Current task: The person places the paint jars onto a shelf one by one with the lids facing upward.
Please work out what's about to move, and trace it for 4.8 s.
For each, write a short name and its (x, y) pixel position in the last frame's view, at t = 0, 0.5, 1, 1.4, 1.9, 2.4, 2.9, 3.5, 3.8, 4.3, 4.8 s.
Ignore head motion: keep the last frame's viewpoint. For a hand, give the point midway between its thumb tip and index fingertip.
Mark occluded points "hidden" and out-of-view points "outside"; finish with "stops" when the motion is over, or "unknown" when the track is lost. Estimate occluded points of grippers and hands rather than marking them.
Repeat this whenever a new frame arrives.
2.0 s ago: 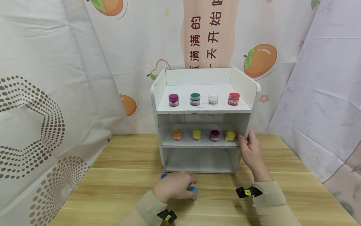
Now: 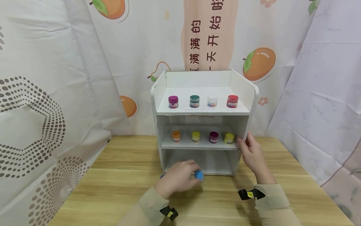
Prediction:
light blue paint jar: (199, 176) (209, 170) (219, 167) (224, 164) stops
left hand: (203, 179) (214, 170) (223, 168) (229, 167) (229, 167) (229, 165) (229, 167) (230, 168) (230, 165) (225, 168) (213, 168)

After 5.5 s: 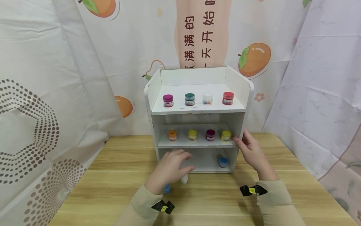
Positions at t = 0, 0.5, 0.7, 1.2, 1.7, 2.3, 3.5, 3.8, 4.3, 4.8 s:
left hand: (196, 164) (192, 166) (191, 168) (189, 176) (187, 178) (189, 179) (194, 171) (193, 171) (186, 179) (190, 180)

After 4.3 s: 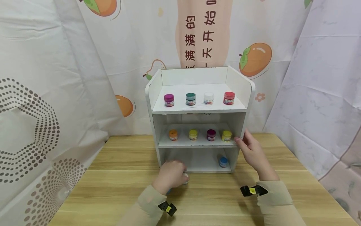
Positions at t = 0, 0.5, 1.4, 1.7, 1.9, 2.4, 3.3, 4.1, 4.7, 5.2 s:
white paint jar: (186, 178) (186, 178) (185, 177) (183, 172) (182, 170) (188, 172) (204, 163) (208, 158) (211, 160) (211, 160)
left hand: (186, 179) (190, 179) (189, 181) (188, 175) (187, 173) (193, 175) (209, 164) (213, 158) (216, 161) (216, 162)

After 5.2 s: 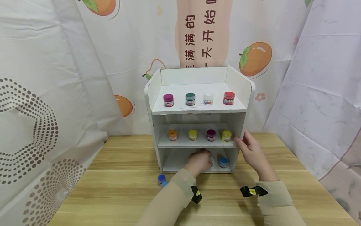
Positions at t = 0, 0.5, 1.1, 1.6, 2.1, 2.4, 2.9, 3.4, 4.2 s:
left hand: (216, 162) (213, 159) (208, 165) (198, 166) (186, 169) (181, 171) (176, 179) (172, 187) (171, 190)

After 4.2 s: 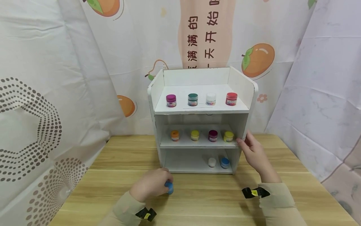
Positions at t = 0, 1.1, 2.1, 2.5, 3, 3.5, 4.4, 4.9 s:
light blue paint jar: (169, 187) (179, 188) (179, 186) (179, 186) (179, 185) (186, 174) (194, 161) (195, 160)
left hand: (173, 190) (183, 187) (184, 191) (185, 190) (185, 190) (191, 177) (198, 163) (199, 162)

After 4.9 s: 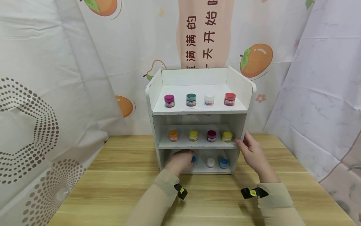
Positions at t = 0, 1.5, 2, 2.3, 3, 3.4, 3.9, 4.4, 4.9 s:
left hand: (198, 162) (197, 169) (189, 172) (183, 173) (169, 177) (168, 181) (165, 182) (167, 185) (168, 184)

